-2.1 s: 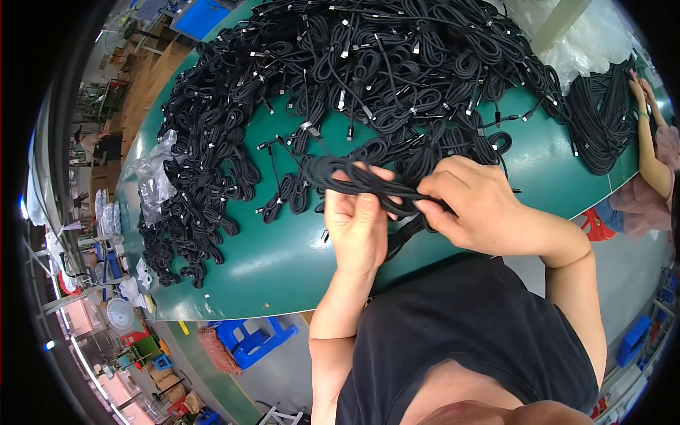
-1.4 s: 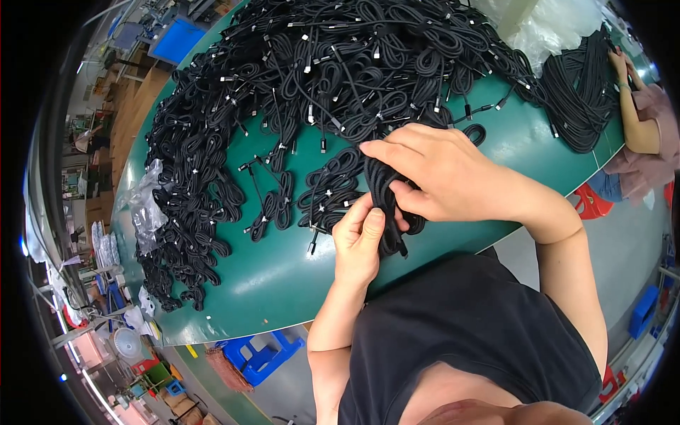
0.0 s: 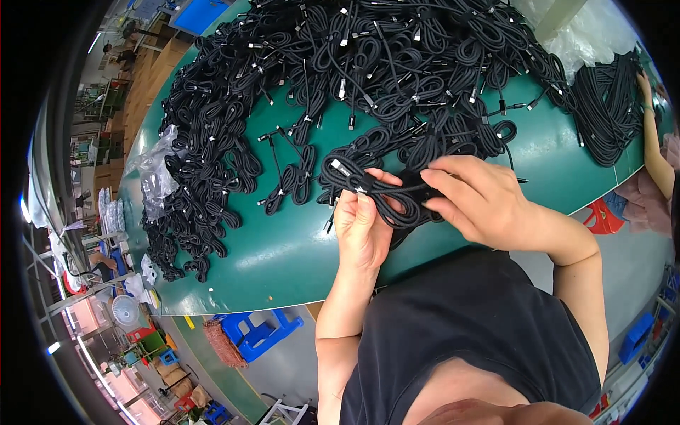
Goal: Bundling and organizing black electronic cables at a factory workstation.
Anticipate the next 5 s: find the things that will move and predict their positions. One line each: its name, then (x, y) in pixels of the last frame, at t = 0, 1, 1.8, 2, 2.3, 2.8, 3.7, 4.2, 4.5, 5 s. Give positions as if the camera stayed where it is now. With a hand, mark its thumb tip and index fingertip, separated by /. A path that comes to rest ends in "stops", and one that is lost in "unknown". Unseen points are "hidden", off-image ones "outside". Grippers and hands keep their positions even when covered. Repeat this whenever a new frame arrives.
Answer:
coiled black cable: (372, 190) (414, 189) (405, 221) (407, 214) hidden hidden hidden hidden hidden hidden
coiled black cable: hidden hidden hidden hidden hidden (320, 121) (300, 127) (295, 118) (303, 134) (306, 122)
left hand: (362, 197)/(374, 172) (399, 221)/(394, 173) (372, 207)/(389, 205) (387, 207)/(407, 204) (249, 189)/(264, 166) (321, 134)/(306, 123) (289, 134)/(298, 100) (285, 129)/(295, 91) (318, 164)/(310, 115) (315, 156)/(314, 109)
right hand: (435, 209)/(435, 182) (429, 166)/(422, 147) (419, 211)/(420, 209) (414, 198)/(416, 190) (401, 186)/(393, 141) (358, 181)/(352, 161) (357, 168)/(356, 142) (360, 149)/(361, 133) (349, 163)/(354, 152) (360, 160)/(366, 151)

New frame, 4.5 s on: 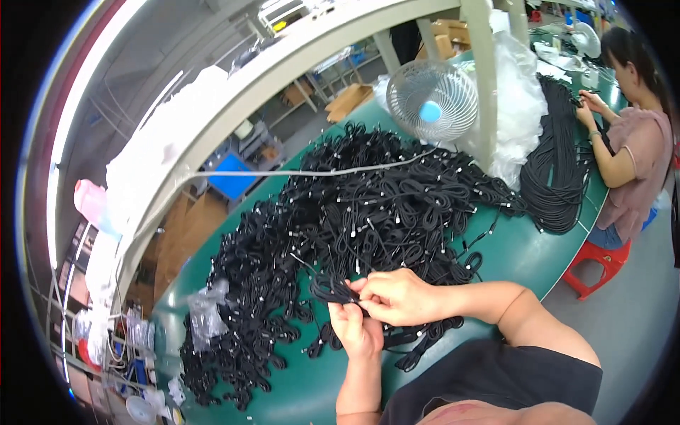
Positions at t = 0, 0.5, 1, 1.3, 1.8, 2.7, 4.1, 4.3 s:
left hand: (350, 307)/(342, 282) (348, 303)/(344, 278) (347, 308)/(352, 280) (326, 302)/(341, 280) (336, 292)/(333, 279) (340, 303)/(345, 278) (302, 301)/(328, 287) (304, 299)/(327, 297)
right hand: (367, 306)/(369, 300) (373, 304)/(376, 299) (371, 303)/(369, 285) (360, 316)/(354, 297) (365, 288)/(379, 270) (377, 293)/(378, 281) (365, 301)/(353, 282) (363, 277)/(355, 276)

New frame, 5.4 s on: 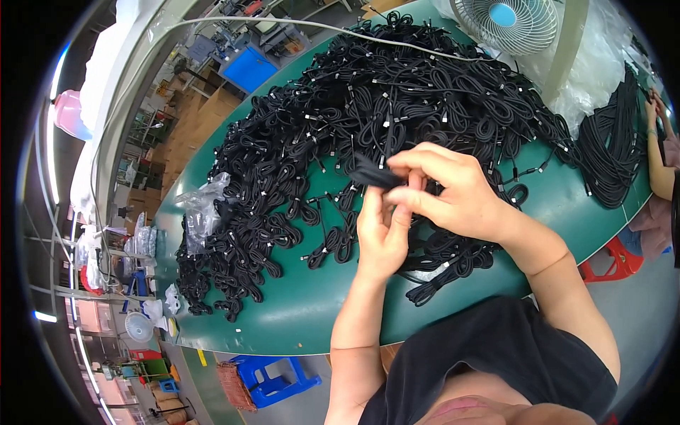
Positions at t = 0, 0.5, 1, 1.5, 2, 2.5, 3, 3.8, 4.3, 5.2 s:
coiled black cable: (380, 177) (389, 191) (388, 196) (392, 202) (374, 190) (341, 195) (350, 194) (392, 196) (422, 208) (268, 177)
left hand: (409, 203)/(391, 170) (366, 189)/(398, 187) (374, 189)/(398, 191) (380, 191)/(399, 198) (352, 185)/(382, 178) (325, 206)/(343, 178) (337, 212)/(351, 182) (367, 205)/(387, 177) (383, 202)/(426, 192) (262, 203)/(283, 176)
right hand: (402, 190)/(398, 164) (426, 186)/(424, 173) (420, 183)/(414, 174) (404, 207)/(405, 193) (395, 194)/(387, 168) (388, 234)/(389, 226) (395, 222)/(401, 216) (418, 167)/(417, 123) (404, 161)/(383, 156) (428, 128)/(428, 120)

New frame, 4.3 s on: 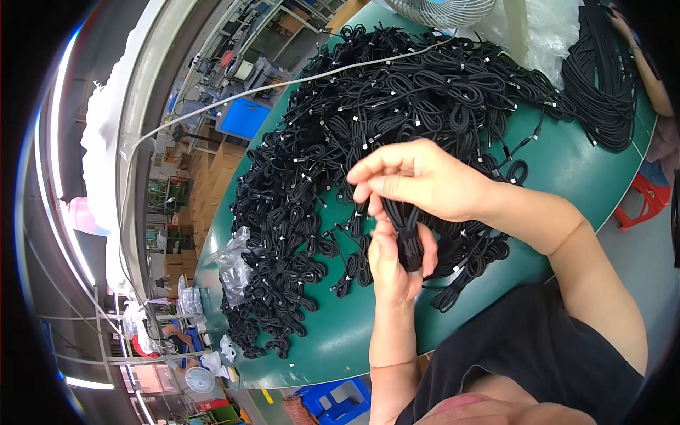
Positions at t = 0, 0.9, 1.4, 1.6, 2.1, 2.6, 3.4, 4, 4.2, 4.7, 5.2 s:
coiled black cable: (406, 228) (271, 231) hidden hidden hidden hidden hidden hidden hidden hidden hidden
coiled black cable: hidden hidden (415, 150) (411, 169) (373, 223) (337, 228) (362, 213) (365, 225) (407, 260) (400, 281) (412, 274)
left hand: (365, 234)/(411, 208) (271, 255)/(284, 225) (319, 222)/(322, 211) (363, 209)/(359, 195) (353, 240)/(385, 208) (333, 244)/(333, 202) (356, 229)/(364, 192) (347, 231)/(372, 203) (397, 265)/(410, 242) (410, 295)/(406, 261) (422, 285)/(414, 258)
right hand: (371, 191)/(353, 191) (398, 141)/(395, 133) (435, 153)/(421, 143) (422, 168)/(401, 157) (378, 199)/(373, 168) (390, 244)/(394, 236) (389, 236)/(394, 230) (363, 209)/(363, 188) (404, 265)/(387, 247) (454, 280)/(431, 265) (474, 268)/(468, 260)

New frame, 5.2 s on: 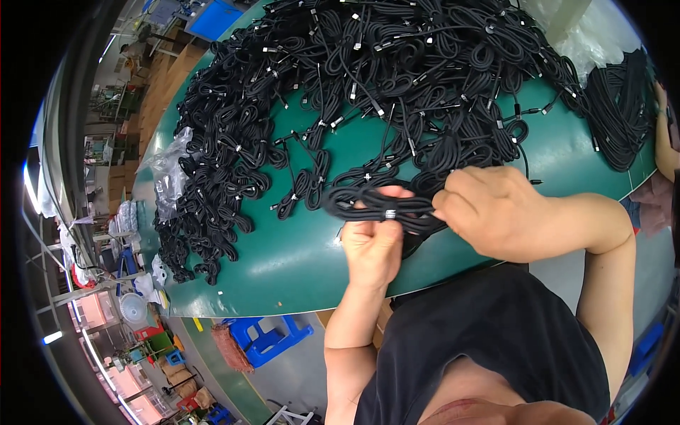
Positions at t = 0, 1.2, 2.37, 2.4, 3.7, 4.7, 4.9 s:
coiled black cable: (385, 208) (419, 218) hidden hidden hidden hidden hidden
coiled black cable: hidden hidden (393, 86) (393, 74) (373, 107) (398, 173) (387, 171)
left hand: (396, 225)/(388, 188) (376, 214)/(382, 207) (298, 194)/(303, 169) (305, 182)/(309, 159) (349, 126)/(349, 74) (409, 191)/(405, 159) (389, 188)/(397, 159)
right hand: (461, 220)/(459, 208) (447, 213)/(433, 198) (427, 142)/(419, 134) (419, 143)/(411, 135) (399, 162)/(402, 123) (439, 200)/(442, 190) (434, 207)/(435, 190)

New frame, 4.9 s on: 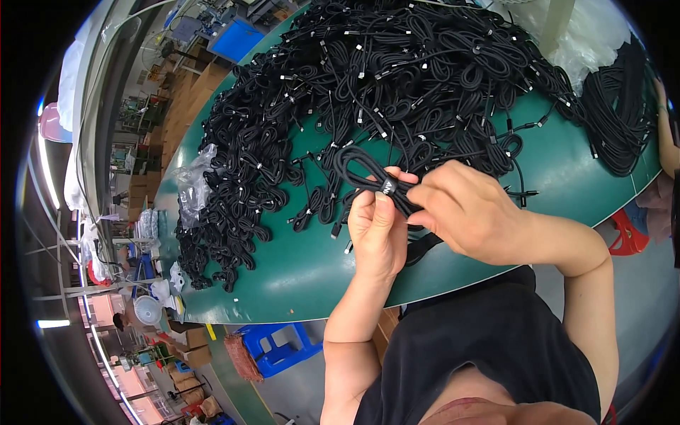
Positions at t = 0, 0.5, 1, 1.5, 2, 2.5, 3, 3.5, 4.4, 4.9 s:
coiled black cable: (382, 184) (421, 198) (394, 204) (398, 215) (400, 207) (400, 204) (405, 204) (428, 227) hidden hidden
left hand: (384, 199)/(393, 174) (409, 224)/(405, 192) (393, 220)/(398, 185) (400, 236)/(401, 212) (412, 223)/(409, 196) (400, 216)/(408, 190) (406, 214)/(414, 187) (404, 223)/(435, 215) (331, 386)/(299, 372) outside
right hand: (424, 216)/(423, 199) (433, 216)/(417, 180) (436, 225)/(430, 202) (458, 223)/(457, 213) (441, 230)/(450, 218) (433, 234)/(437, 212) (434, 244)/(440, 219) (419, 200)/(410, 190) (496, 324)/(494, 326) (514, 396)/(523, 394)

